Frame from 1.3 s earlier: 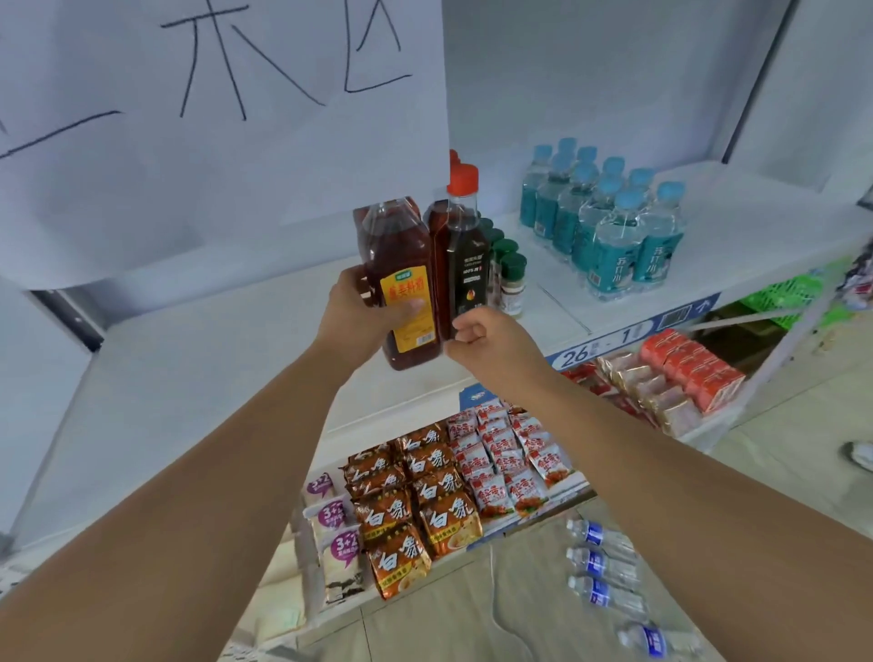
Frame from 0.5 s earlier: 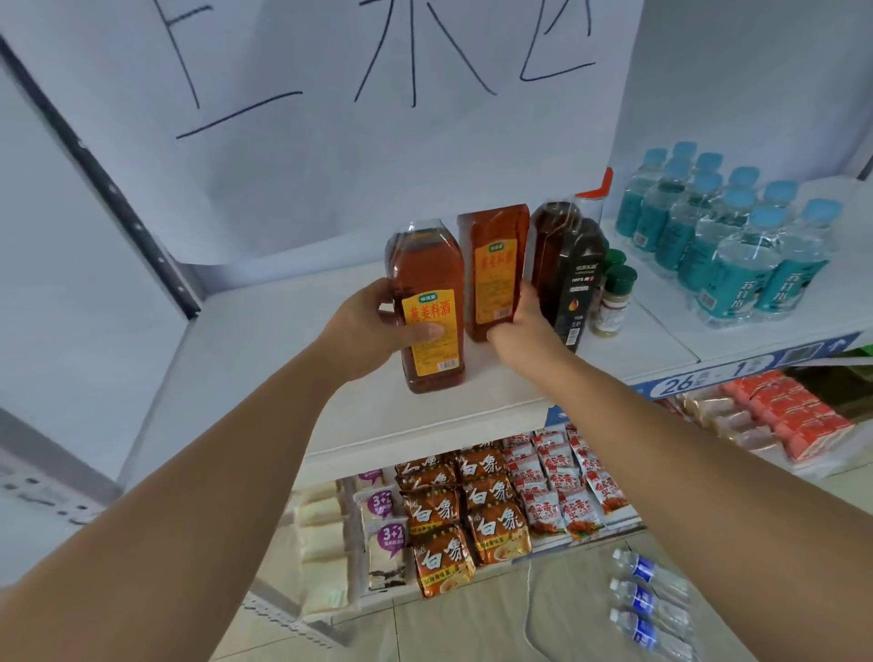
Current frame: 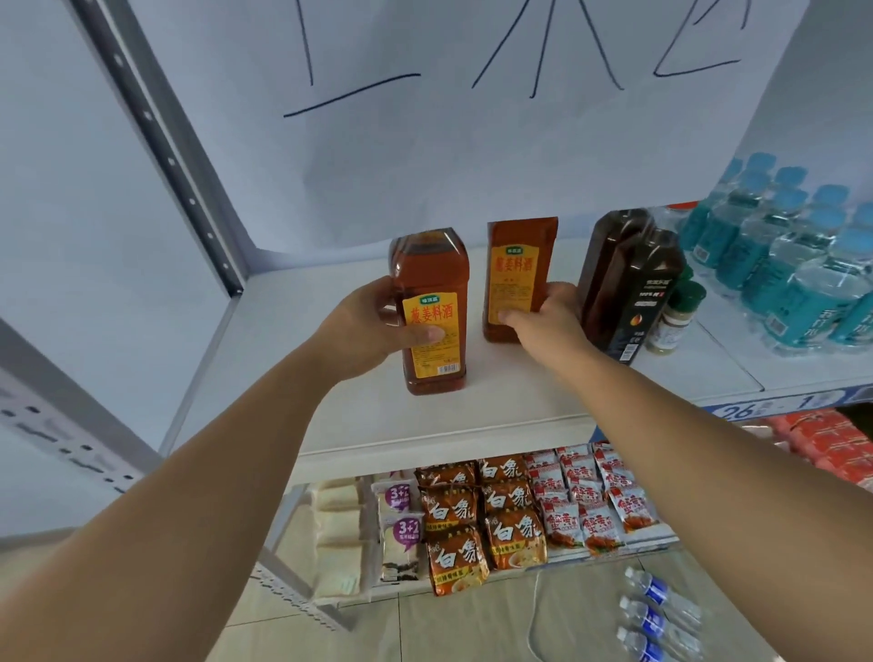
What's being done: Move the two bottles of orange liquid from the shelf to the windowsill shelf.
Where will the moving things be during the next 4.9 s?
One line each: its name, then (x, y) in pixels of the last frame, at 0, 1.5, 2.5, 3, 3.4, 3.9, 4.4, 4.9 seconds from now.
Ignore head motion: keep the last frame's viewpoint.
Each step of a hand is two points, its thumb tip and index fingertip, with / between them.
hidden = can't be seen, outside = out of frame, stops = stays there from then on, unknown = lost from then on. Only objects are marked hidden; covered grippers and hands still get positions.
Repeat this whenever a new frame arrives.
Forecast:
orange cooking wine bottle with yellow label: (432, 311) outside hidden hidden hidden hidden hidden hidden
orange cooking wine bottle with yellow label: (517, 276) (137, 486) hidden hidden hidden hidden hidden hidden
left hand: (441, 326)/(428, 293) outside unknown
right hand: (503, 310)/(536, 289) (166, 562)/(180, 472) unknown

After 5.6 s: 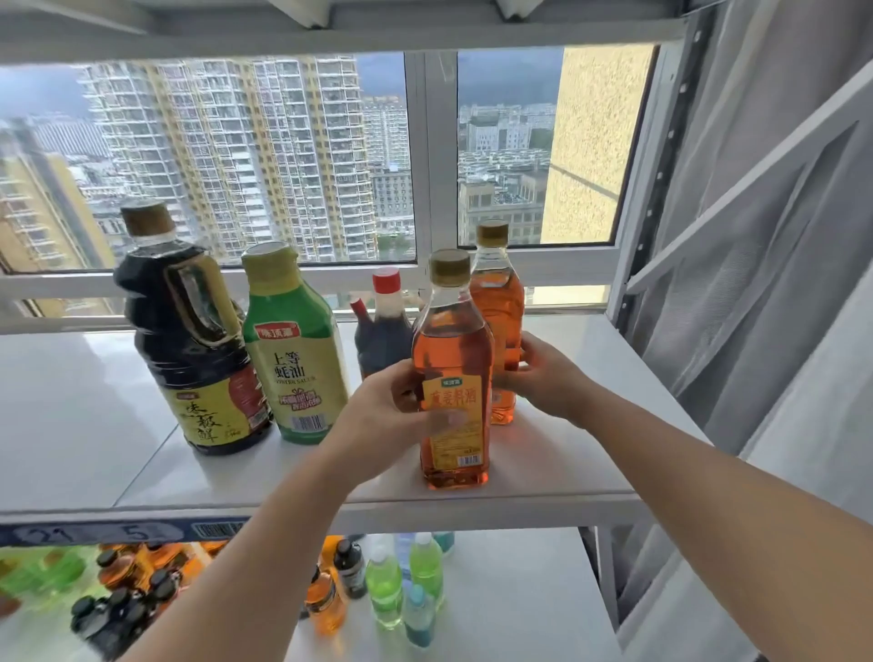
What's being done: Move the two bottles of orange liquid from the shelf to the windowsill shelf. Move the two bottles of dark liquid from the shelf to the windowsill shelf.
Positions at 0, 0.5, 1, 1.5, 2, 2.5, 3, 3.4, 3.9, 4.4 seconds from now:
orange cooking wine bottle with yellow label: (453, 382) (457, 373) (465, 370) (465, 369) (466, 370) (463, 369) (463, 369) (463, 369) (463, 369) hidden
orange cooking wine bottle with yellow label: (499, 325) (495, 313) (481, 288) (481, 288) (481, 288) (481, 288) (481, 288) (481, 288) hidden hidden
left hand: (459, 419)/(453, 381) (464, 410)/(454, 373) (477, 400)/(464, 367) (476, 399)/(464, 365) (474, 397)/(462, 365) (455, 456)/(442, 427) (463, 609)/(469, 606) outside outside unknown
right hand: (481, 377)/(483, 348) (496, 369)/(488, 343) (538, 331)/(491, 340) (523, 335)/(486, 344) (523, 341)/(499, 354) (544, 410)/(530, 412) (584, 573)/(581, 577) outside outside unknown

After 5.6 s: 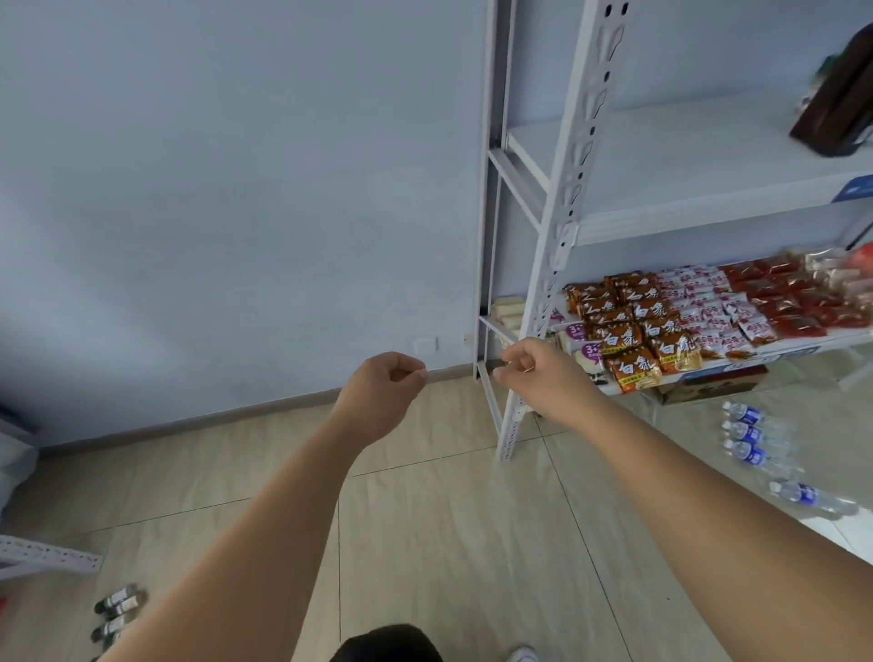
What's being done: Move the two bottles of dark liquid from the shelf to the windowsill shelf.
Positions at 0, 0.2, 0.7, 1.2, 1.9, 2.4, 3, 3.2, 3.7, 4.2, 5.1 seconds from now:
dark bottle with red cap: (843, 98) (843, 98) (843, 98) (843, 98) (843, 98) (843, 98) (855, 96) (840, 98) (805, 107) (785, 114) (614, 276)
dark bottle with red cap: (816, 98) (816, 98) (816, 98) (816, 98) (816, 98) (816, 98) (816, 98) (816, 98) (822, 87) (796, 97) (605, 218)
left hand: (421, 369)/(424, 369) (464, 354)/(464, 356) (587, 229)/(588, 233) (672, 196)/(671, 199) (793, 154)/(791, 157) outside/(849, 87) outside/(848, 90) (869, 110)/(841, 91) (843, 110)/(817, 91) (825, 119)/(800, 99) (659, 290)/(627, 255)
right hand: (496, 366)/(499, 355) (534, 351)/(535, 341) (629, 245)/(630, 238) (720, 205)/(718, 203) (860, 141)/(856, 135) outside outside outside (864, 62)/(852, 38) (847, 62)/(832, 50) (658, 187)/(625, 150)

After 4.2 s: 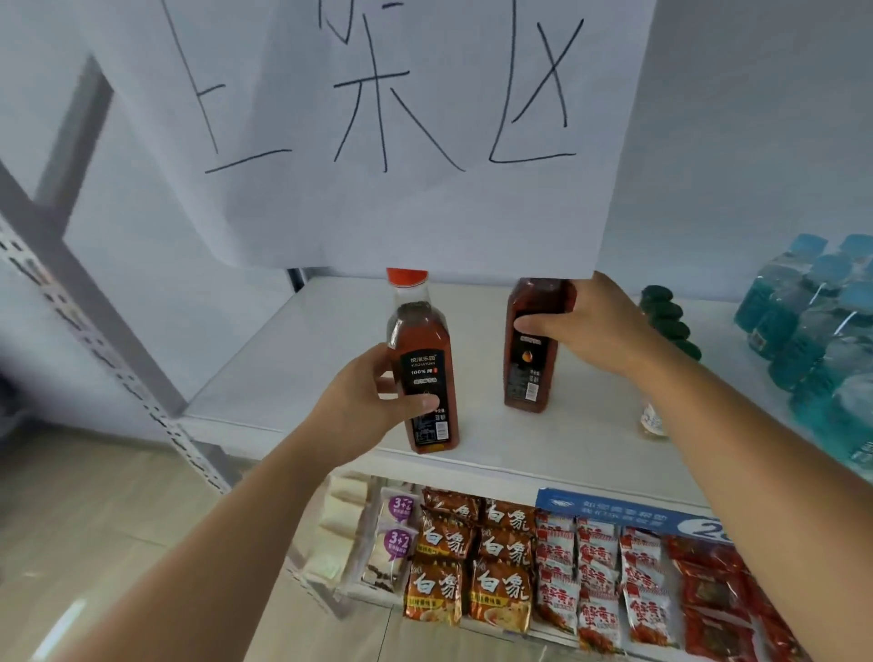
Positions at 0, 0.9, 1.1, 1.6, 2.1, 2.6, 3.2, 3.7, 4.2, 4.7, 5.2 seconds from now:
dark bottle with red cap: (424, 369) outside outside outside outside outside outside outside outside outside outside
dark bottle with red cap: (533, 337) outside outside outside outside outside outside outside outside outside outside
left hand: (436, 398)/(423, 358) outside outside outside outside outside outside outside outside outside outside
right hand: (515, 324)/(529, 297) outside outside outside outside outside outside outside outside outside outside

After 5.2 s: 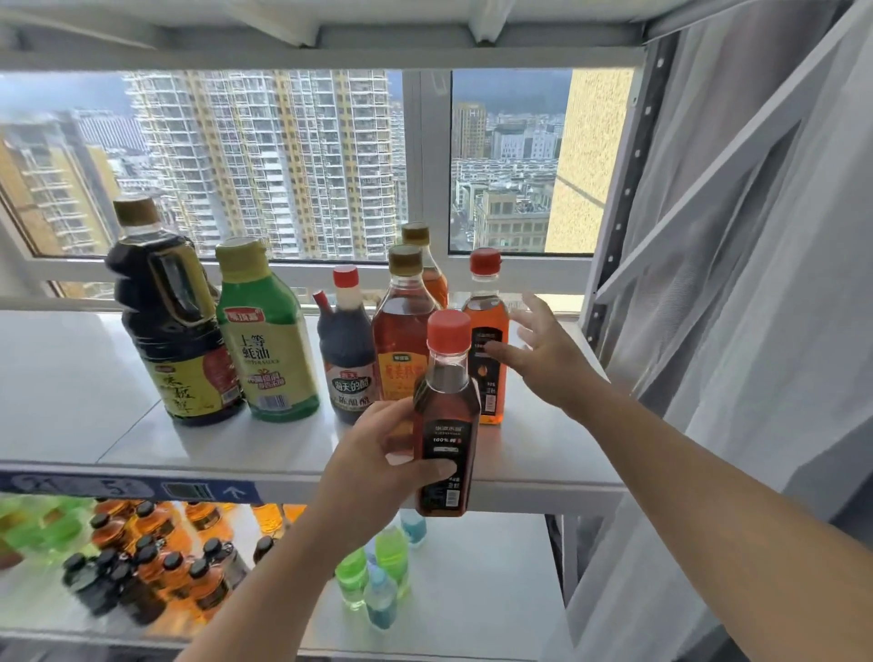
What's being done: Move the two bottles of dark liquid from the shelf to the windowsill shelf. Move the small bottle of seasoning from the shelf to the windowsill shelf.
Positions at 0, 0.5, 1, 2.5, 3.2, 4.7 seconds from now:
dark bottle with red cap: (446, 426) (488, 407) (484, 397) (476, 372) (472, 370) hidden
dark bottle with red cap: (484, 344) (486, 293) (486, 293) (486, 293) (486, 293) hidden
left hand: (448, 466)/(443, 406) (495, 449)/(489, 392) (468, 432)/(460, 396) (446, 465)/(448, 455) (466, 623)/(464, 618) unknown
right hand: (485, 344)/(515, 297) (492, 472)/(496, 423) (483, 453)/(486, 406) (477, 421)/(489, 385) (555, 598)/(556, 600) unknown

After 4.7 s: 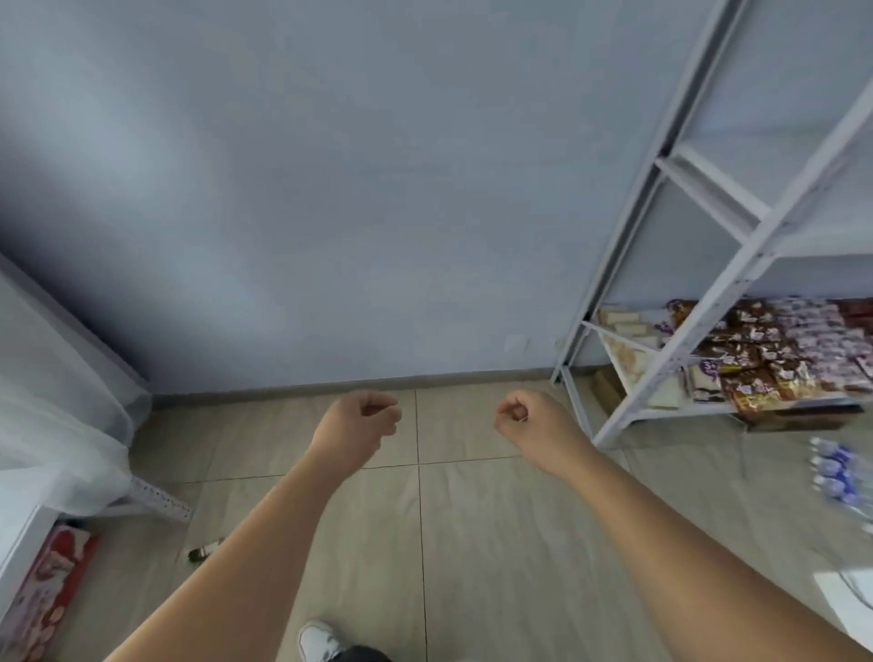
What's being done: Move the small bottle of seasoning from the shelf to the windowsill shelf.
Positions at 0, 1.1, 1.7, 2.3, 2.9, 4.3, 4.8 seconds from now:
left hand: (398, 411)/(396, 406) (730, 323)/(731, 322) outside outside outside outside outside
right hand: (494, 417)/(495, 414) (788, 355)/(789, 353) outside outside outside outside outside

